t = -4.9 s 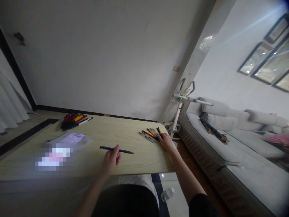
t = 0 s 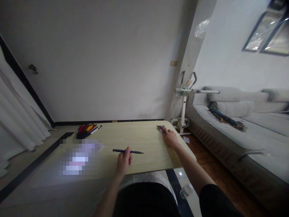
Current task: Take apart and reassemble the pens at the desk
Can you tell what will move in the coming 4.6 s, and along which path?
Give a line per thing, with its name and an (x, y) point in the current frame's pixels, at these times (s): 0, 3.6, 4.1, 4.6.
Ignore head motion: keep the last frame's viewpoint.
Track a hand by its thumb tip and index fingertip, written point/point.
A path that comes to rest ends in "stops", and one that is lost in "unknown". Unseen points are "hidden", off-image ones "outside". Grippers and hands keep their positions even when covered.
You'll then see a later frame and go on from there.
blue pen barrel: (123, 151) (107, 152) (115, 149) (117, 150)
black pen grip tip: (139, 153) (126, 148) (132, 147) (133, 148)
left hand: (130, 148)/(130, 161) (115, 146)/(116, 157) (122, 145)/(122, 155) (123, 147)/(124, 157)

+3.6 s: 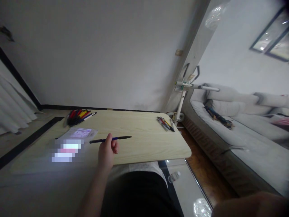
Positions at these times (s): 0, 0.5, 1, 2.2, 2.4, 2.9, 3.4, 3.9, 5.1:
blue pen barrel: (104, 140) (112, 138) (114, 139) (114, 141) (114, 141) (115, 141) (115, 141) (116, 141) (111, 141)
black pen grip tip: (125, 137) (131, 137) (131, 139) (132, 140) (132, 141) (131, 141) (132, 142) (132, 142) (128, 139)
left hand: (112, 135)/(113, 147) (120, 135)/(119, 145) (121, 136)/(121, 146) (121, 138)/(121, 148) (121, 138)/(122, 148) (122, 138)/(123, 149) (123, 138)/(124, 149) (123, 138)/(123, 149) (118, 137)/(119, 147)

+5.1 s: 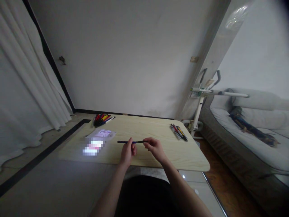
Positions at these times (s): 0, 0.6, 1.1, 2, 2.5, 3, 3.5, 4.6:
black pen grip tip: (141, 142) (140, 142) (142, 143) (146, 142) (147, 143) (149, 143) (150, 143) (152, 141)
right hand: (145, 144)/(144, 141) (144, 145)/(143, 142) (146, 145)/(144, 142) (150, 144)/(149, 142) (152, 144)/(150, 142) (154, 145)/(152, 143) (155, 144)/(152, 142) (154, 146)/(156, 148)

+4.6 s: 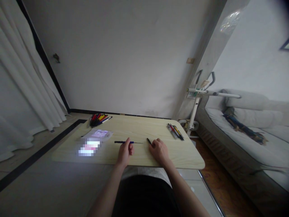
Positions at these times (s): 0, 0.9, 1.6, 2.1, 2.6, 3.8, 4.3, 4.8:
right hand: (152, 145)/(153, 148) (151, 145)/(153, 148) (152, 143)/(151, 143) (146, 147)/(146, 144) (146, 148)/(146, 146) stops

